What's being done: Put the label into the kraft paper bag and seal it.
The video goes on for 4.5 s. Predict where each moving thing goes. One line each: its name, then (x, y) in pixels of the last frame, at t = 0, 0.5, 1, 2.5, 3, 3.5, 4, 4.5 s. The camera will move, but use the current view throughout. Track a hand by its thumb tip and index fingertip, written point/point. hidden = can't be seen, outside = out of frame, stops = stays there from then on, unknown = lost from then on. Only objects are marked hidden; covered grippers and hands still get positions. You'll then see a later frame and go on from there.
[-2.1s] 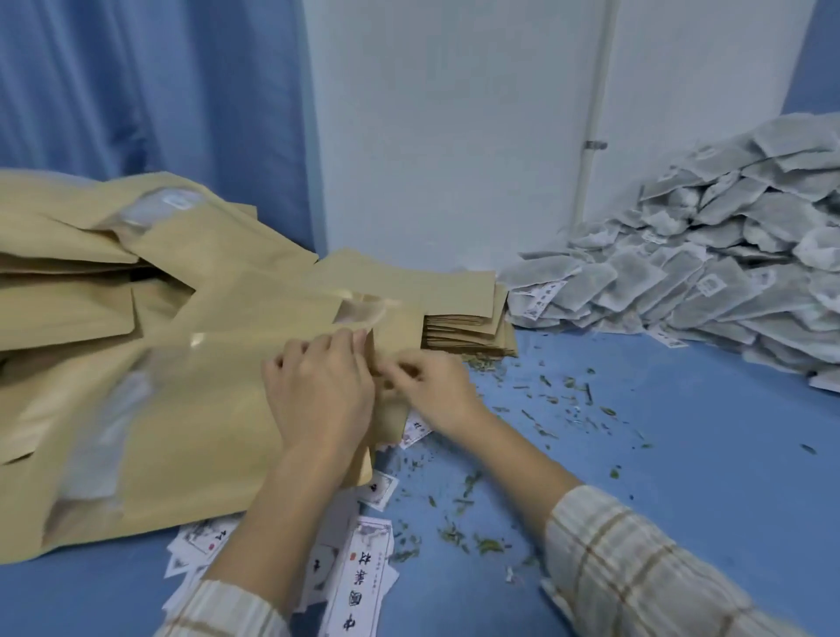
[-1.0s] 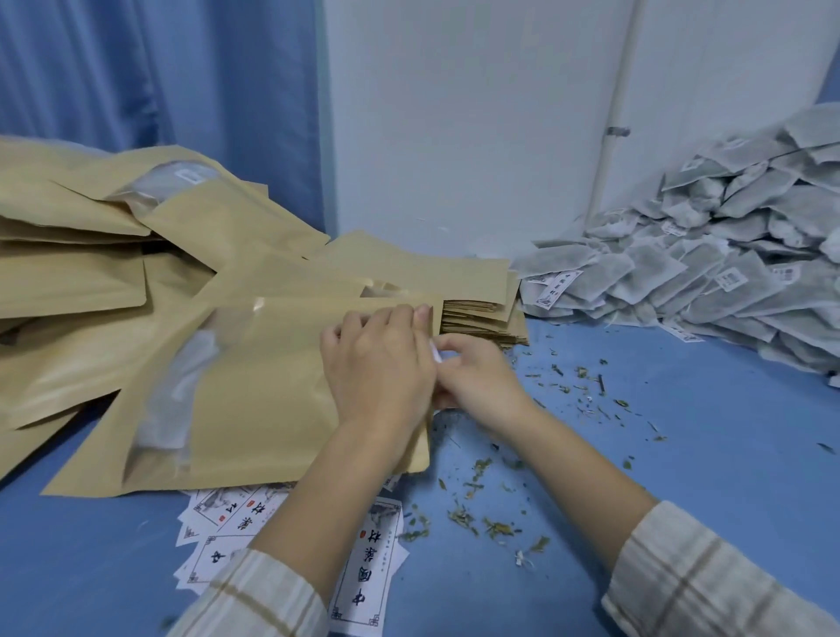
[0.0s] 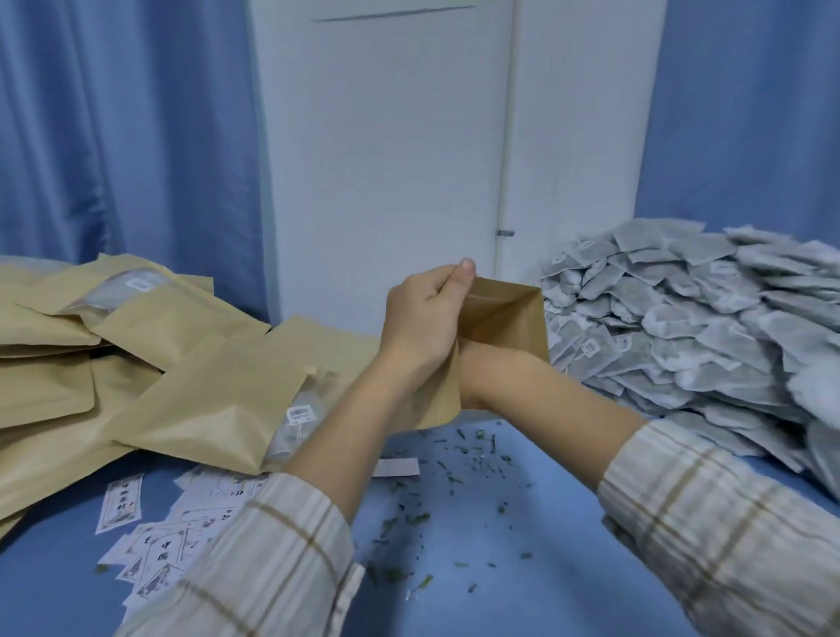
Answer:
kraft paper bag with window: (453, 361) (512, 334) (515, 378) (513, 377) (511, 369) (515, 361) (507, 349) (501, 368)
left hand: (463, 258)/(461, 313) (484, 217)/(510, 241) (508, 236)/(539, 255) (444, 247)/(439, 253) (475, 234)/(475, 249) (480, 227)/(474, 258) (442, 234)/(441, 254) (436, 235)/(436, 251)
right hand: (424, 379)/(415, 359) (491, 316)/(486, 321) (524, 215)/(524, 247) (578, 243)/(578, 252) (480, 232)/(496, 245) (478, 248)/(524, 244) (482, 259)/(533, 245) (513, 246)/(576, 259)

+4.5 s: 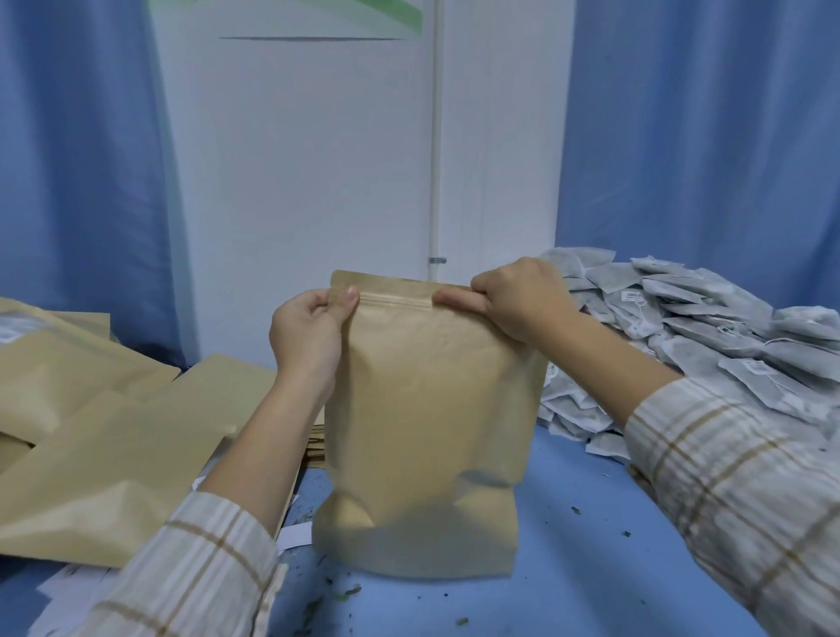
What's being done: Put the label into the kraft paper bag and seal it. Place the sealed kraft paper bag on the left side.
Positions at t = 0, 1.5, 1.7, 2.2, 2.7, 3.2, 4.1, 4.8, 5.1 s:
kraft paper bag with window: (427, 427) (543, 552) (525, 543) (296, 525) (113, 480) (97, 470) outside hidden hidden
filled kraft paper bag with barcode showing: (112, 486) (112, 486) (112, 486) (112, 486) (112, 486) (178, 539) outside outside outside
left hand: (353, 285)/(353, 304) (489, 424)/(502, 428) (433, 486)/(459, 435) (280, 464)/(277, 445) (136, 500)/(101, 520) (112, 472)/(104, 473) outside outside unknown
right hand: (434, 297)/(497, 309) (519, 409)/(496, 412) (523, 442)/(503, 425) (385, 451)/(370, 442) (233, 480)/(264, 462) (240, 452)/(243, 446) outside outside unknown

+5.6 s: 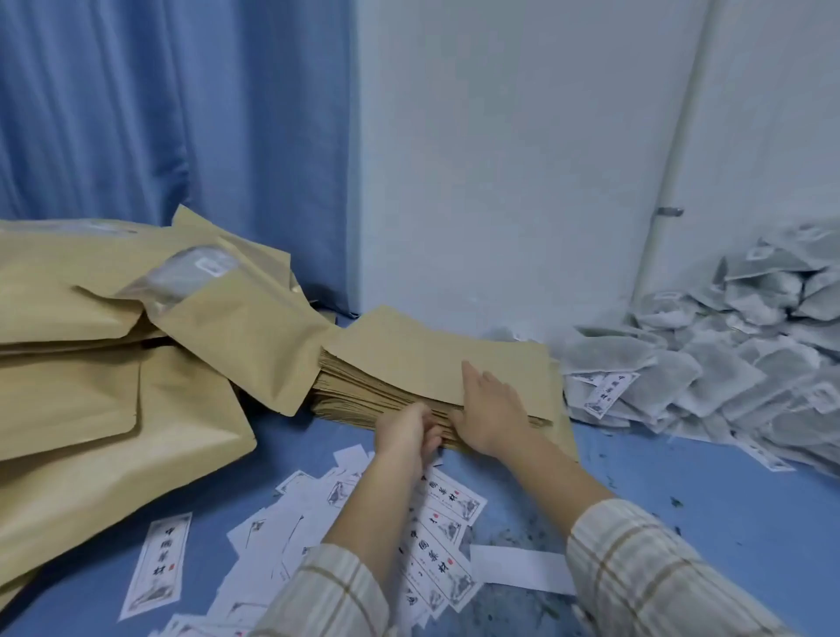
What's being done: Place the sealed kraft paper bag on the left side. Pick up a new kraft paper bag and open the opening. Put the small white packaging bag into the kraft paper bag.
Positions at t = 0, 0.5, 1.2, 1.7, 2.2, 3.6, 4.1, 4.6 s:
kraft paper zip bag: (440, 361) (450, 385) (499, 521) outside outside hidden outside outside
left hand: (430, 418)/(431, 420) (434, 406)/(426, 390) (449, 570)/(489, 430) (612, 533)/(575, 496) (646, 552)/(640, 603) unknown
right hand: (459, 401)/(469, 359) (493, 451)/(475, 433) (602, 466)/(580, 457) (605, 578)/(599, 586) (627, 596)/(614, 592) unknown

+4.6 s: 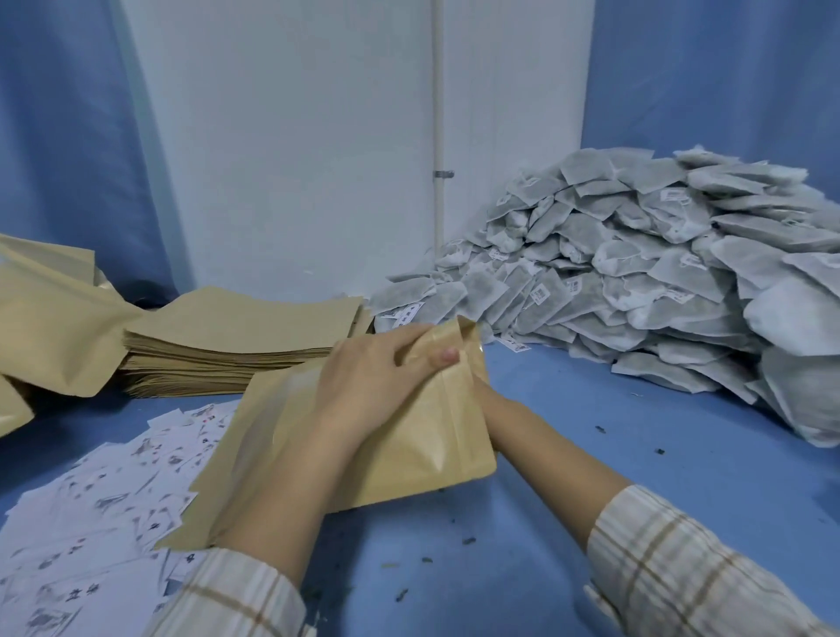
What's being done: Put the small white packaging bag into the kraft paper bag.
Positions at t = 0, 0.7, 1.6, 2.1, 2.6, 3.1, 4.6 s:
kraft paper zip bag: (341, 433) (453, 412) (468, 405) (463, 417) (456, 407) stops
small white sachet: (663, 373) (676, 363) (621, 394) hidden hidden hidden hidden
small white sachet: (679, 315) (679, 315) (679, 315) (679, 315) (668, 306) (612, 352) hidden
small white sachet: hidden (639, 288) (639, 288) (639, 288) (639, 288) (639, 288) (624, 341)
left hand: (462, 345)/(445, 325) (571, 341)/(543, 328) (590, 344)/(571, 331) (577, 336)/(556, 323) (566, 334)/(542, 323) (567, 328)/(540, 317) (566, 324)/(539, 314)
right hand: (415, 348)/(407, 366) (659, 367)/(651, 353) (570, 374)/(551, 367) (575, 357)/(560, 356) (628, 306)/(631, 308) (643, 348)/(644, 331) (642, 303)/(653, 307)

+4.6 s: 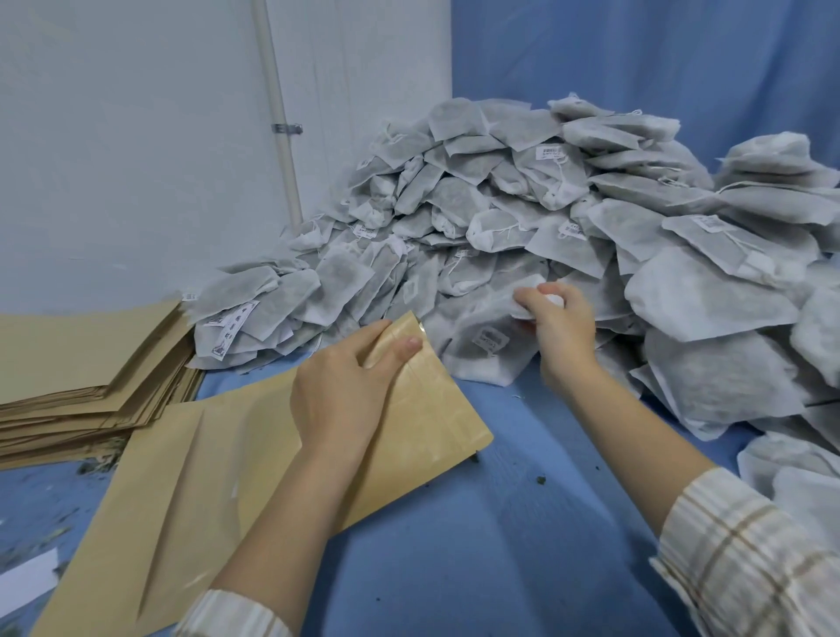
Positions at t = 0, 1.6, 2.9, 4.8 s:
kraft paper zip bag: (262, 473) (315, 464) (313, 471) (280, 453)
left hand: (414, 327)/(386, 312) (476, 352)/(450, 325) (473, 343)/(445, 321) (495, 334)/(469, 317)
right hand: (515, 286)/(528, 290) (431, 387)/(417, 389) (430, 398)/(416, 392) unknown

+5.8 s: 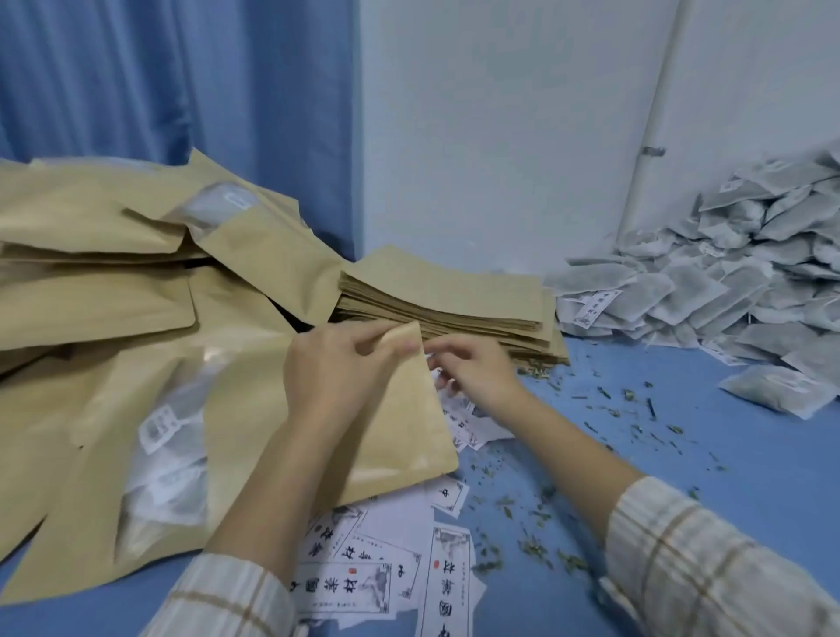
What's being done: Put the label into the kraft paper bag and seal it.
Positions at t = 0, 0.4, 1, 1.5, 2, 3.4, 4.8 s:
kraft paper zip bag: (236, 447) (250, 447) (304, 441) (321, 421) (416, 397) (713, 363) (720, 393)
white paper label: (488, 429) (506, 428) hidden hidden hidden hidden hidden
left hand: (417, 330)/(401, 316) (427, 336)/(410, 323) (471, 340)/(452, 320) (484, 346)/(471, 320) (567, 327)/(567, 291) (604, 154)/(603, 157) (625, 172)/(617, 203)
right hand: (434, 357)/(410, 352) (510, 436)/(497, 411) (449, 369)/(435, 347) (456, 372)/(444, 369) (554, 335)/(546, 346) outside (755, 119)/(815, 189)

